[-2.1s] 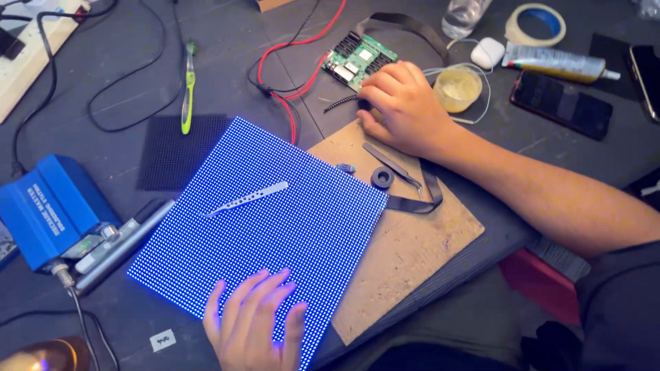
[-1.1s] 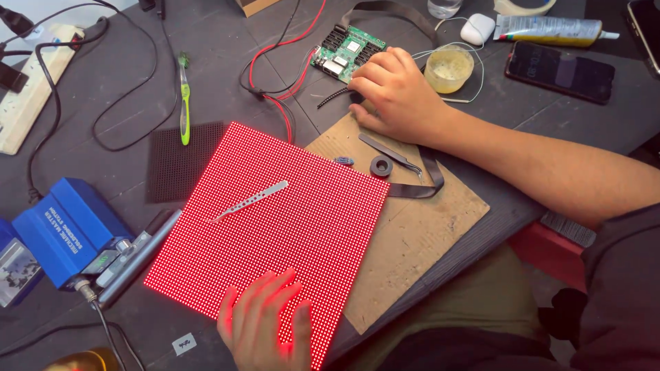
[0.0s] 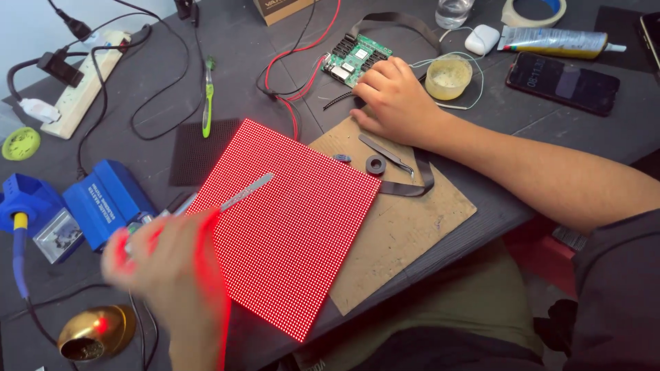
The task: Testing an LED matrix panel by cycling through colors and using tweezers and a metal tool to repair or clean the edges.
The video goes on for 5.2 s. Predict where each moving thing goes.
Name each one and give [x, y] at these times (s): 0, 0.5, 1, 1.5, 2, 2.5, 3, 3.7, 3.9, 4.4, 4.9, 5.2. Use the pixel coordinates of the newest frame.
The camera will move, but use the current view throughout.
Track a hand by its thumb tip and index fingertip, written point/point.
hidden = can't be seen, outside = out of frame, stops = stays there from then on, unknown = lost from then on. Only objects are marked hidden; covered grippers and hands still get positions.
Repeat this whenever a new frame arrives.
silver perforated curved tweezers: [239, 196] [134, 294] [181, 304] [216, 311] [242, 316] [245, 288] [255, 278] [257, 274] [261, 277] [269, 280] stops
left hand: [201, 223]/[215, 211] [160, 301]/[141, 288] [181, 310]/[190, 314] [227, 313]/[239, 296] [243, 314]/[246, 285] [253, 286]/[255, 272] [266, 273]/[268, 261] [278, 270]/[281, 254] [292, 272]/[283, 252] [302, 270]/[288, 249] stops
right hand: [354, 113]/[362, 95] [350, 114]/[356, 92] [348, 117]/[357, 93] [352, 117]/[359, 93] [348, 119]/[351, 80] [350, 122]/[348, 68] [349, 119]/[349, 75] [348, 120]/[350, 77] [348, 120]/[350, 77] [348, 119]/[349, 79] [349, 120]/[348, 75] [350, 121]/[349, 71]

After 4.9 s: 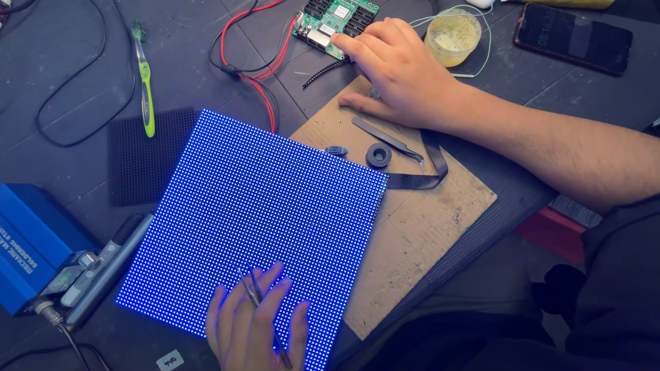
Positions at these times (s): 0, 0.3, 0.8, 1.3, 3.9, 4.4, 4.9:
square LED matrix panel: [258, 240] [258, 240] [258, 240] [258, 240] [241, 238] [247, 229] [247, 229]
silver perforated curved tweezers: [264, 316] [264, 316] [266, 315] [266, 314] [247, 311] [204, 295] [239, 207]
left hand: [305, 301]/[285, 276] [307, 301]/[287, 276] [308, 301]/[288, 284] [307, 303]/[290, 283] [285, 307]/[274, 286] [218, 292]/[182, 249] [252, 174]/[235, 172]

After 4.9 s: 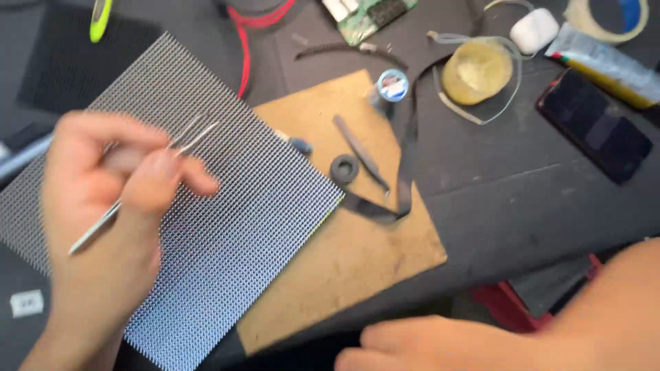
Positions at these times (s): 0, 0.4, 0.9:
silver perforated curved tweezers: [139, 188] [144, 187] [239, 224]
left hand: [170, 154]/[154, 140] [170, 179]/[170, 162] [259, 230]/[252, 216]
right hand: outside [398, 271]/[404, 217] [361, 238]/[355, 200]

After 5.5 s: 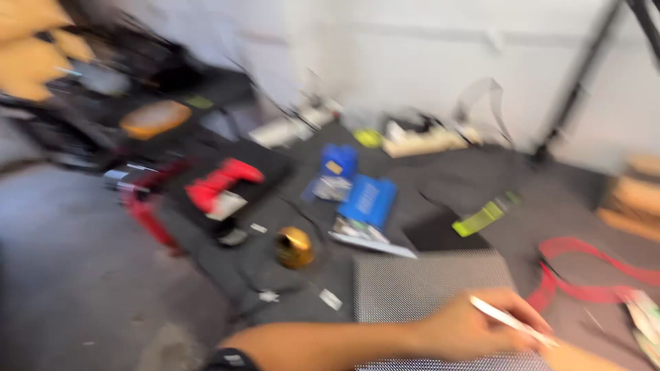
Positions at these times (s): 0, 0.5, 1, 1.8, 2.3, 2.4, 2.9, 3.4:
silver perforated curved tweezers: [510, 321] [516, 322] [534, 353] outside outside outside outside outside
left hand: [536, 343]/[543, 328] [533, 338]/[535, 337] [545, 362]/[559, 363] outside outside outside outside outside

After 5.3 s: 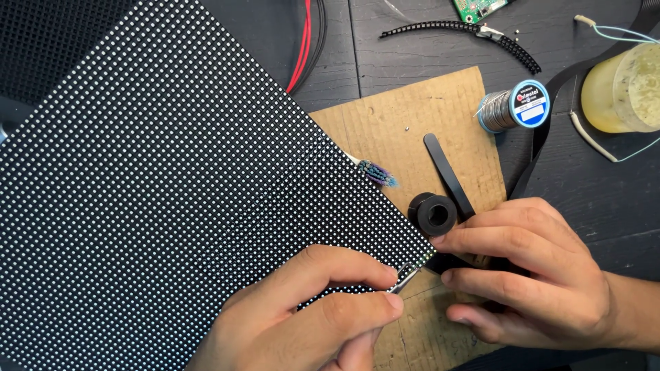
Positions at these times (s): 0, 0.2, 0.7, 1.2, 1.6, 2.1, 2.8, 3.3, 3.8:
silver perforated curved tweezers: [363, 314] [363, 315] [367, 316] [379, 313] [387, 311] [394, 298] stops
left hand: [369, 322]/[400, 316] [378, 323]/[400, 300] [373, 326]/[404, 318] [381, 331]/[405, 324] [380, 317]/[406, 332] [398, 323]/[405, 305] [398, 333]/[414, 322] [398, 332]/[412, 330] [394, 330]/[409, 317]

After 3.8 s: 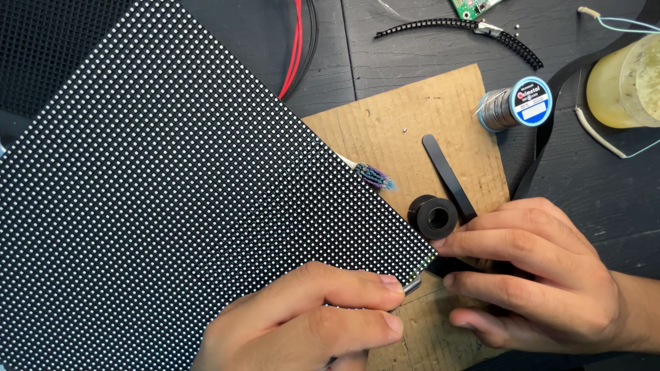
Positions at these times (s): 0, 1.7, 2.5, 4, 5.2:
square LED matrix panel: [163, 225] [163, 225] [163, 225] [170, 224] [180, 227]
silver perforated curved tweezers: [387, 303] [384, 304] [384, 301] [392, 301] [407, 304]
left hand: [384, 338]/[400, 325] [376, 342]/[398, 341] [381, 337]/[395, 318] [399, 331]/[399, 302] [401, 346]/[421, 342]
right hand: [455, 317]/[453, 284] [452, 316]/[450, 282] [453, 317]/[451, 283] [461, 319]/[458, 281] [468, 319]/[467, 284]

